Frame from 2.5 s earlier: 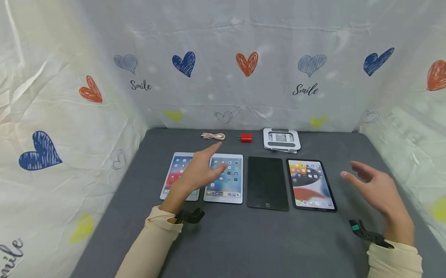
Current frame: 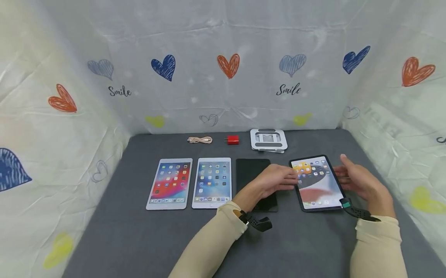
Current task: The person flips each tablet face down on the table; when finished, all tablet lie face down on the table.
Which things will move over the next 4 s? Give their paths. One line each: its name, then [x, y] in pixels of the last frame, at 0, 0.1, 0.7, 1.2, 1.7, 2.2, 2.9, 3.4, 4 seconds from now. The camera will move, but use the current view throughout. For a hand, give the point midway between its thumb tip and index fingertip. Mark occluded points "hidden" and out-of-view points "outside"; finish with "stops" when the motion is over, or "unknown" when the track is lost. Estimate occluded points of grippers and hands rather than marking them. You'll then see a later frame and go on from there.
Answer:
black-bezel tablet with gray back and lit screen: [317, 182] [317, 181] [308, 177] [290, 169] [289, 180] [296, 183] stops
left hand: [297, 173] [299, 169] [304, 152] [279, 153] [269, 156] [273, 164] [277, 168] [275, 167] [264, 161]
right hand: [339, 163] [338, 159] [319, 149] [292, 154] [303, 166] [308, 166] [312, 166] [311, 164] [287, 162]

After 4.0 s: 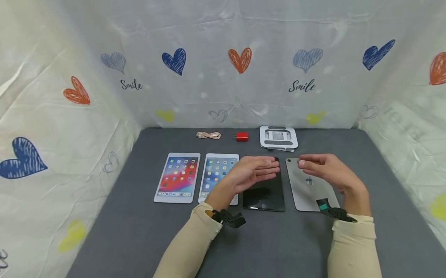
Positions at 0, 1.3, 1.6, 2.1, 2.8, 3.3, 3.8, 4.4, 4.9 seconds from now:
black tablet with dark screen and space-gray back: [263, 184] [263, 184] [262, 183] [262, 184] [267, 179] [276, 176] [275, 173] [267, 172] [257, 171]
left hand: [272, 160] [241, 168] [242, 169] [242, 169] [246, 168] [256, 164] [277, 154] [270, 152] [255, 152]
right hand: [297, 161] [281, 171] [280, 172] [279, 171] [282, 162] [293, 153] [287, 149] [273, 149] [263, 149]

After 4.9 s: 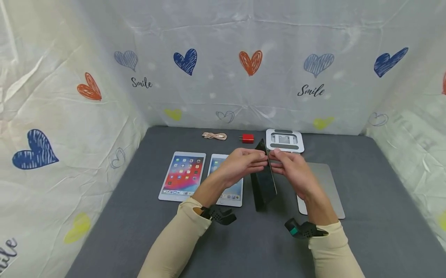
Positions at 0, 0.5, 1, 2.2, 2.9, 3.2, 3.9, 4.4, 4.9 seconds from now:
black tablet with dark screen and space-gray back: [264, 174] [250, 171] [244, 176] [258, 181] [266, 182] [269, 183] stops
left hand: [263, 155] [241, 155] [227, 158] [236, 164] [244, 167] [248, 169] [248, 169] [216, 163] [203, 170]
right hand: [270, 152] [256, 155] [267, 167] [277, 170] [280, 172] [283, 175] [282, 170] [258, 167] [243, 173]

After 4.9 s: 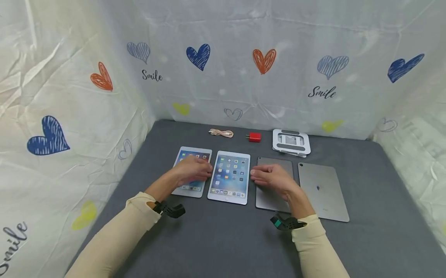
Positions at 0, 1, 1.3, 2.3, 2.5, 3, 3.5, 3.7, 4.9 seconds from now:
white and gold tablet with blue wallpaper: [230, 177] [234, 176] [241, 176] [246, 172] [242, 171] [229, 164] [222, 167] [221, 169] [225, 173]
left hand: [210, 167] [217, 166] [226, 167] [258, 151] [250, 149] [226, 144] [213, 144] [210, 148] [209, 154]
right hand: [250, 172] [256, 163] [264, 161] [261, 150] [253, 147] [234, 145] [233, 154] [237, 158] [245, 168]

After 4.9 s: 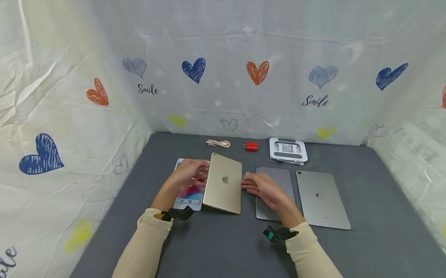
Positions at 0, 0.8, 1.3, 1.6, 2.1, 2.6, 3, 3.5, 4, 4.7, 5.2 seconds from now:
white and gold tablet with blue wallpaper: [224, 183] [229, 187] stops
white and gold tablet with red wallpaper: [190, 185] [190, 185] [190, 185] [190, 185] [190, 185] [190, 185] [190, 185] [190, 185] [186, 185] [195, 187] [204, 188]
left hand: [207, 164] [212, 170] [214, 174] [213, 174] [204, 166] [174, 163] [165, 165] [169, 171] [168, 172] [177, 175] [201, 168]
right hand: [243, 177] [247, 179] [248, 180] [247, 181] [246, 174] [226, 172] [211, 175] [207, 177] [209, 175] [213, 174] [223, 172]

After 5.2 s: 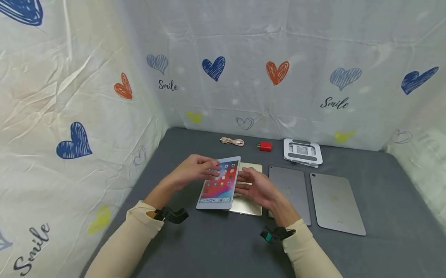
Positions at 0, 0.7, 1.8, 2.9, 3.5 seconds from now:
white and gold tablet with red wallpaper: [219, 184] [218, 181] [201, 173] [193, 180] [198, 182]
left hand: [216, 164] [231, 164] [201, 150] [183, 159] [185, 165]
right hand: [237, 169] [230, 165] [205, 160] [213, 175] [217, 176]

